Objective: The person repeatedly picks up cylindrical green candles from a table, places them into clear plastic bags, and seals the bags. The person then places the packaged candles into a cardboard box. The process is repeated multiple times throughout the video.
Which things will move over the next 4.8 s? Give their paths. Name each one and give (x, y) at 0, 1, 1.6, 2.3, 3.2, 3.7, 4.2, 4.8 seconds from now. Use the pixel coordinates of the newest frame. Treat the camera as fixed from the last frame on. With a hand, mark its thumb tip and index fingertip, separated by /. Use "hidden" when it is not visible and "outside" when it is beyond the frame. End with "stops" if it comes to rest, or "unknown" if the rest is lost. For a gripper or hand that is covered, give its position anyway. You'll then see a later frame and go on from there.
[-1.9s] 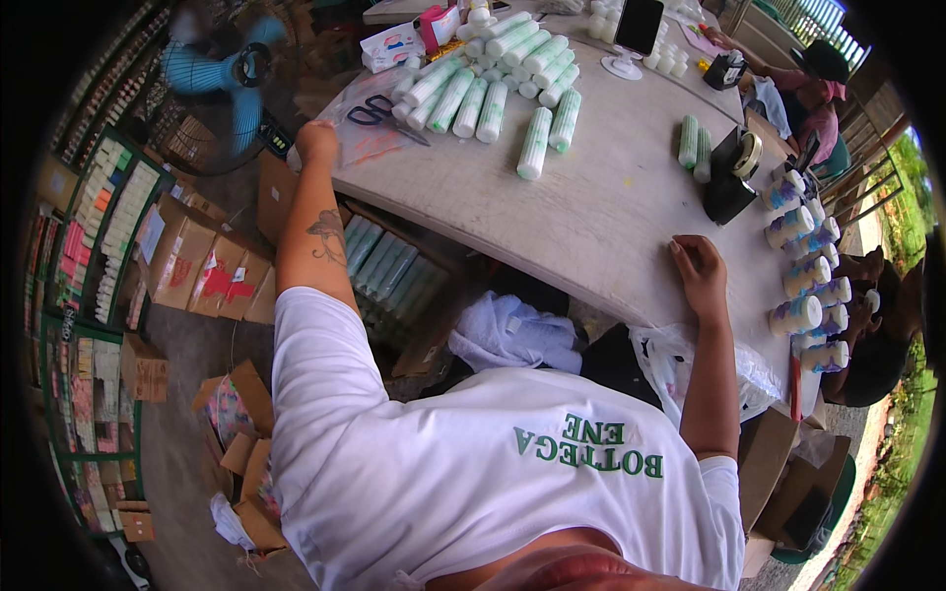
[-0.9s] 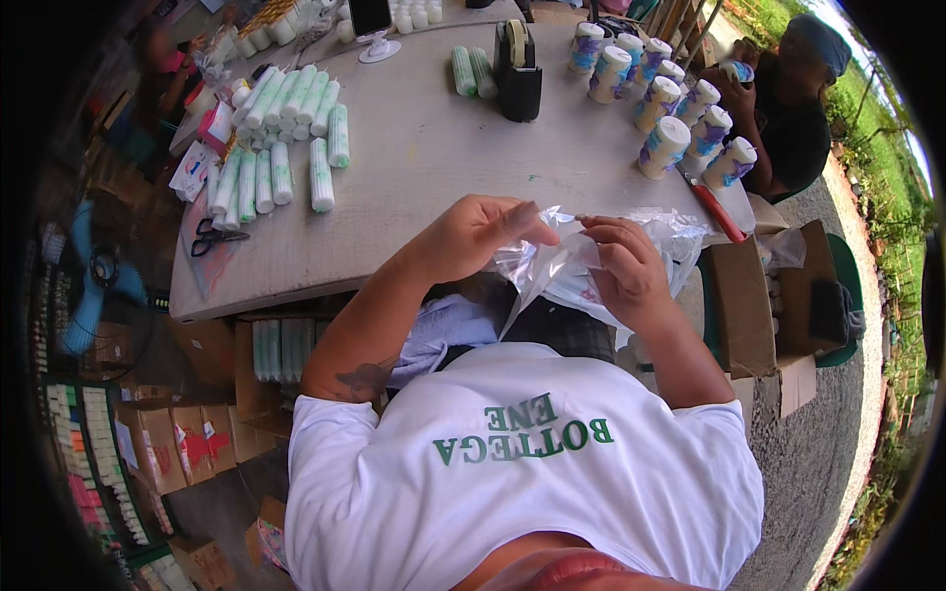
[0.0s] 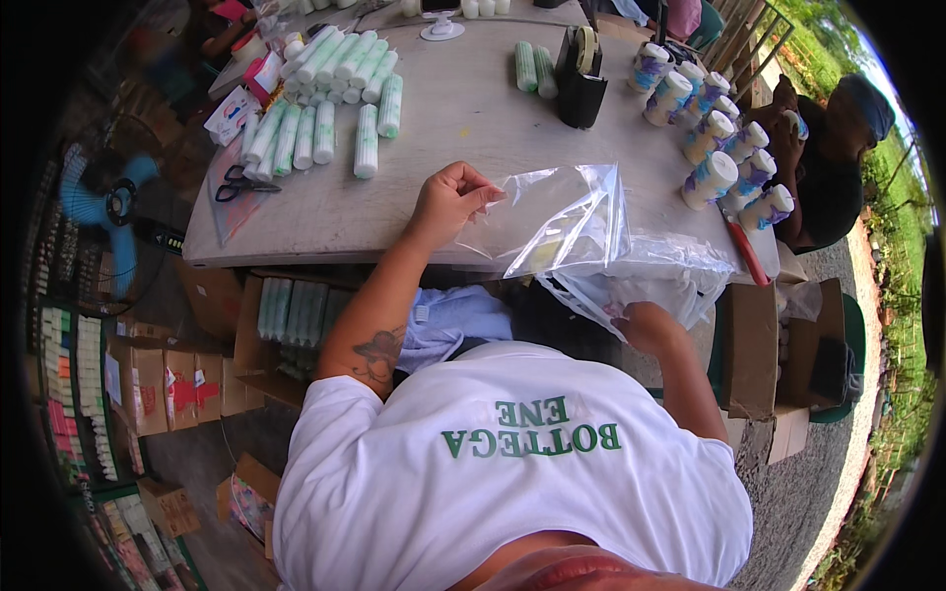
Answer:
clear plastic bag: (559, 219) (563, 182) (567, 227) (546, 219) (538, 217) (532, 225) (537, 204) (387, 199)
left hand: (496, 190)/(486, 184) (485, 184)/(485, 180) (489, 183)/(492, 179) (454, 181)/(457, 163) (535, 144)/(533, 148) (495, 116)/(491, 123) (503, 124)/(481, 106) (330, 185)/(360, 169)
right hand: (615, 326)/(627, 319) (631, 311)/(634, 294) (653, 261)/(661, 235) (633, 174)/(646, 182) (551, 243)/(534, 216) (513, 197)/(501, 169) (517, 133)/(546, 134) (437, 204)/(433, 172)

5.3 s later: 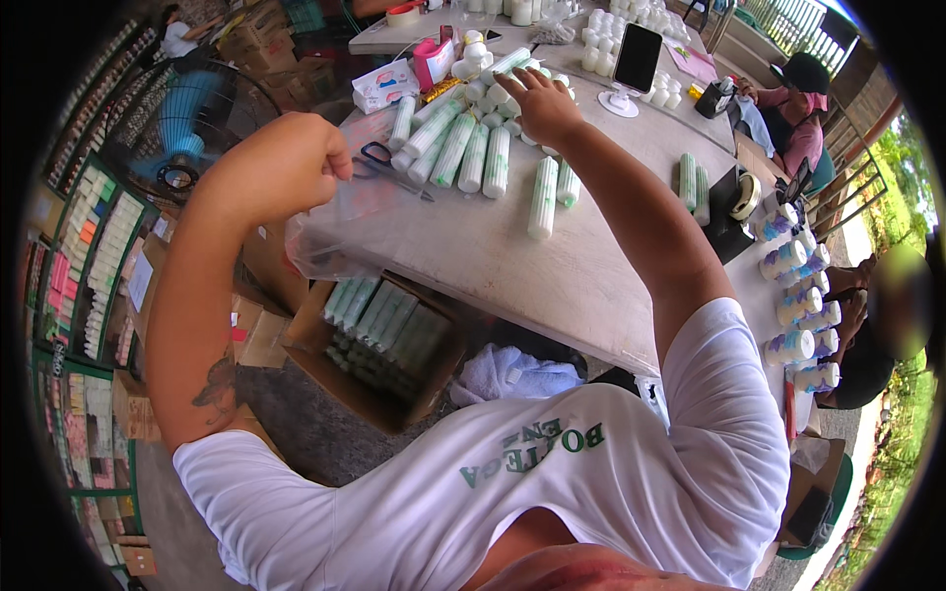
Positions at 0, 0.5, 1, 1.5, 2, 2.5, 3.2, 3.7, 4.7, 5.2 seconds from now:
clear plastic bag: (340, 225) (386, 215) (386, 182) (408, 181) (410, 188) (414, 182) (412, 180) (424, 186) (645, 281) (652, 297)
green and white candle: (513, 78) (519, 61) (434, 171) (439, 188) (440, 192) (408, 204) (411, 193) (419, 202) (639, 303) (635, 303)
green and white candle: (556, 112) (556, 112) (556, 112) (542, 99) (548, 51) (438, 168) (436, 182) (446, 191) (645, 262) (644, 277)
green and white candle: (542, 97) (542, 97) (542, 97) (542, 97) (542, 97) (542, 97) (522, 92) (461, 101) (663, 263) (666, 279)
left hand: (318, 176)/(342, 164) (422, 174)/(431, 170) (385, 124)/(415, 112) (405, 110)/(428, 105) (411, 116)/(433, 104) (391, 113)/(422, 102) (404, 108)/(424, 101) (406, 105)/(426, 108) (654, 353)/(676, 333) (648, 390)/(665, 385)
right hand: (523, 112)/(501, 77) (543, 42)/(550, 18) (451, 170)/(438, 153) (528, 131)/(537, 90) (601, 32)/(591, 14) (423, 178)/(418, 162) (531, 85)/(548, 69) (507, 45)/(514, 38) (660, 357)/(662, 336) (647, 343)/(704, 317)

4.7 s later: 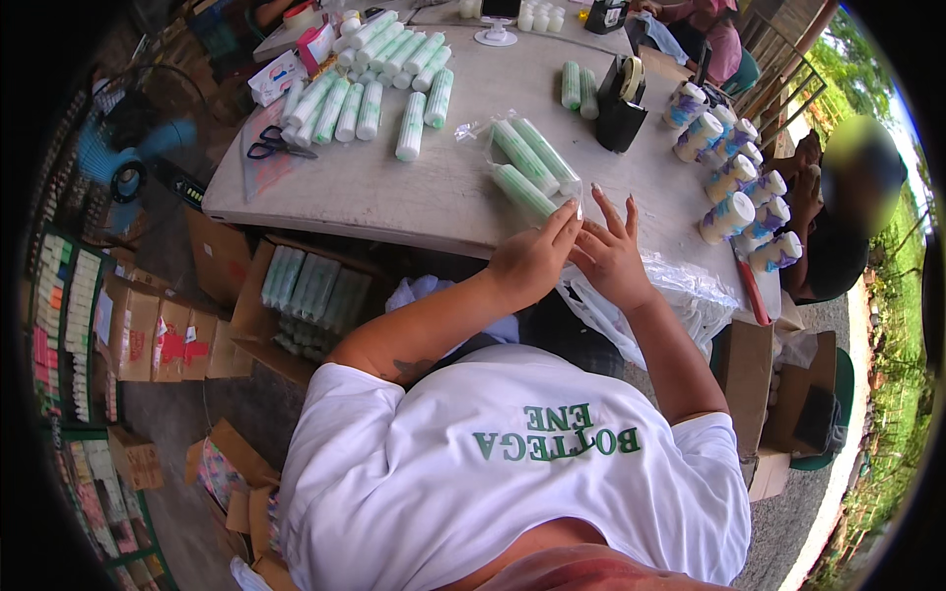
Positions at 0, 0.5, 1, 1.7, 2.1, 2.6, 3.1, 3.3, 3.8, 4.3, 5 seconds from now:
clear plastic bag: (526, 173) (538, 187) (533, 194) (549, 202) (549, 199) (547, 194) (545, 199) (544, 199) (543, 201) (547, 201) (538, 204)
green and white candle: (525, 195) (518, 196) (515, 201) (525, 208) (528, 206) (530, 204) (530, 211) (532, 212) (527, 213) (529, 216) (519, 216)
green and white candle: (525, 157) (528, 172) (529, 183) (535, 188) (539, 186) (541, 184) (538, 190) (537, 191) stops
green and white candle: (545, 154) (553, 167) (550, 173) (553, 173) (555, 170) (555, 168) (553, 172) (552, 174) (549, 175) stops
left hand: (558, 245)/(574, 217) (564, 288)/(575, 273) (588, 306)/(605, 291) (499, 215)/(499, 194) (497, 213)/(502, 208) (506, 209)/(506, 208) (507, 222)/(505, 221) (505, 223)/(504, 221) (501, 230)/(506, 225) (500, 200)/(495, 191) (494, 147)/(480, 153)
right hand: (571, 251)/(562, 225) (551, 239)/(603, 193) (558, 236)/(603, 177) (612, 256)/(610, 239) (606, 240)/(594, 207) (604, 240)/(598, 196) (605, 244)/(594, 204) (606, 245)/(589, 211) (606, 247)/(590, 202) (600, 239)/(600, 200) (603, 251)/(589, 204)

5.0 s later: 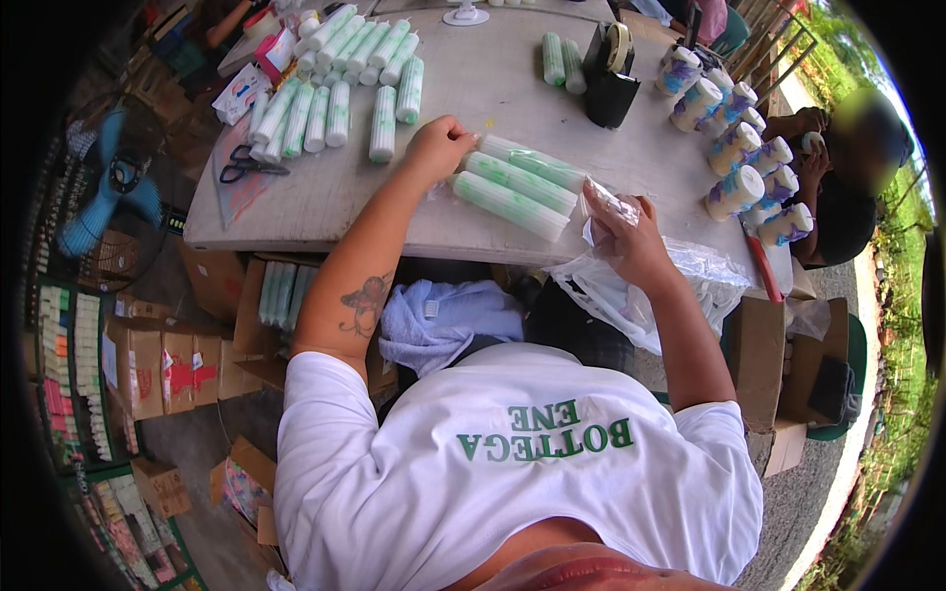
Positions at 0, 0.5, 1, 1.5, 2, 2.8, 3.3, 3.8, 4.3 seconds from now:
clear plastic bag: (529, 192) (531, 191) (532, 191) (523, 185) (531, 189) (537, 193) (547, 194) (555, 195) (557, 198)
green and white candle: (510, 207) (515, 206) (513, 208) (509, 201) (516, 203) (525, 209) (529, 211) (540, 216) (539, 218)
green and white candle: (522, 183) (526, 183) (521, 184) (515, 176) (518, 177) (524, 182) (530, 185) (539, 190) (539, 193)
left hand: (475, 136)/(461, 143) (465, 129)/(458, 140) (488, 204)/(471, 175) (503, 234)/(507, 223) (497, 219)/(503, 209) (533, 236)/(534, 229) (540, 235)/(536, 226) (523, 238)/(523, 228) (502, 251)/(498, 231)
right hand: (604, 237)/(584, 189) (610, 235)/(591, 190) (616, 238)/(592, 207) (612, 235)/(578, 209) (623, 255)/(616, 239) (604, 246)/(598, 218) (583, 240)/(582, 231) stops

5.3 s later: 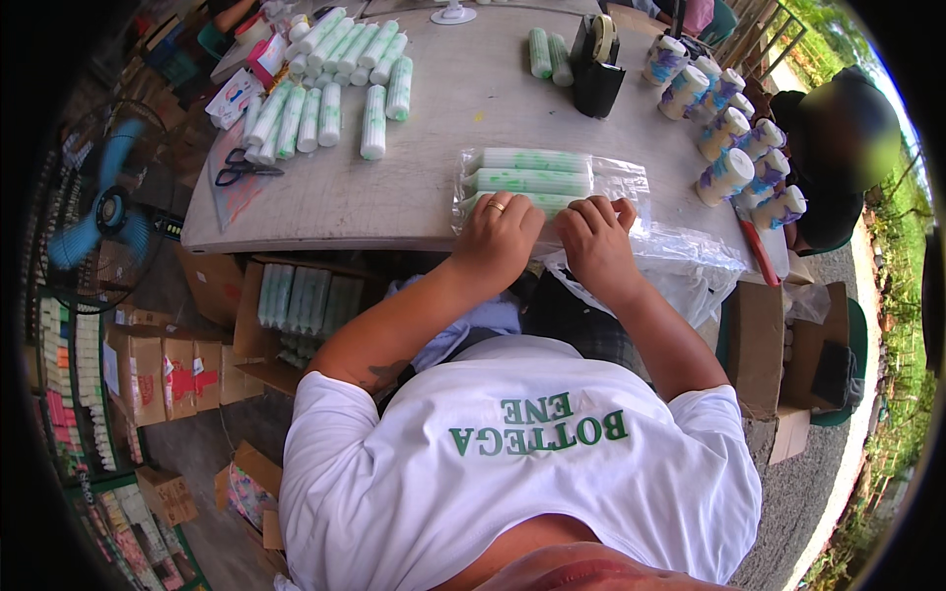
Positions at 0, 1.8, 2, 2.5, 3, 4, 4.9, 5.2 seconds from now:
clear plastic bag: (547, 186) (535, 168) (535, 161) (528, 159) (527, 154) (547, 176) (545, 180) (537, 176)
green and white candle: (529, 205) (522, 187) (526, 179) (519, 179) (521, 175) (527, 194) stops
green and white candle: (531, 182) (519, 163) (521, 155) (515, 155) (518, 152) (528, 171) (524, 173) (519, 171)
green and white candle: (534, 160) (518, 143) (522, 136) (517, 137) (516, 133) (529, 150) (527, 151) (518, 149)
left hand: (532, 227)/(533, 223) (518, 199)/(527, 188) (522, 192)/(530, 182) (518, 190)/(526, 182) (518, 184)/(526, 180) (526, 220)/(530, 196) (472, 214)/(465, 212) (475, 216)/(464, 212)
right hand: (564, 229)/(562, 222) (604, 61)/(603, 69) (613, 87)/(613, 90) (564, 201)/(577, 180) (619, 57)/(614, 72) (561, 214)/(562, 167) (503, 226)/(512, 211) (521, 181)/(545, 171)

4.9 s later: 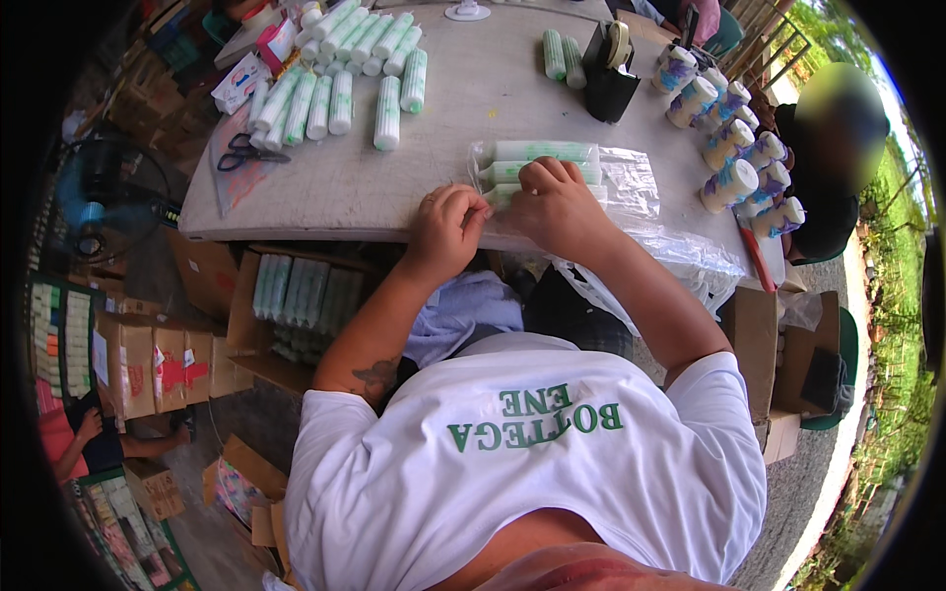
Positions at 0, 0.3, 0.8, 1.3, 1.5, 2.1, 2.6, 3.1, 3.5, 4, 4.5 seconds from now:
clear plastic bag: (559, 180) (551, 176) (561, 209) (590, 158) (581, 122) (577, 125) (568, 134) (564, 123) (566, 137) stops
green and white candle: (544, 198) (540, 195) (582, 226) (617, 189) (609, 150) (596, 150) (594, 153) (591, 142) (593, 158) (600, 160) (601, 158)
green and white candle: (538, 173) (534, 170) (556, 219) (583, 183) (574, 145) (562, 146) (563, 149) (560, 139) (564, 152) stops
green and white candle: (542, 151) (534, 148) (531, 210) (547, 163) (539, 133) (532, 136) (530, 147) (530, 133) (534, 153) stops
left hand: (485, 210)/(478, 208) (488, 213)/(478, 209) (523, 242)/(504, 231) (559, 205)/(560, 165) (560, 149)/(557, 112) (549, 108)/(548, 98) (533, 87)/(477, 12) (551, 118)/(522, 62) (576, 82)/(578, 44) (575, 64)/(582, 24) (560, 80)/(567, 69)
right hand: (515, 224)/(525, 209) (535, 180)/(557, 172) (588, 246)/(559, 262) (602, 202)/(586, 171) (597, 160)/(587, 126) (581, 164)/(578, 126) (592, 152)/(597, 105) (592, 120)/(617, 79) (594, 102)/(596, 71) (618, 86)/(611, 60) (622, 95)/(612, 86)

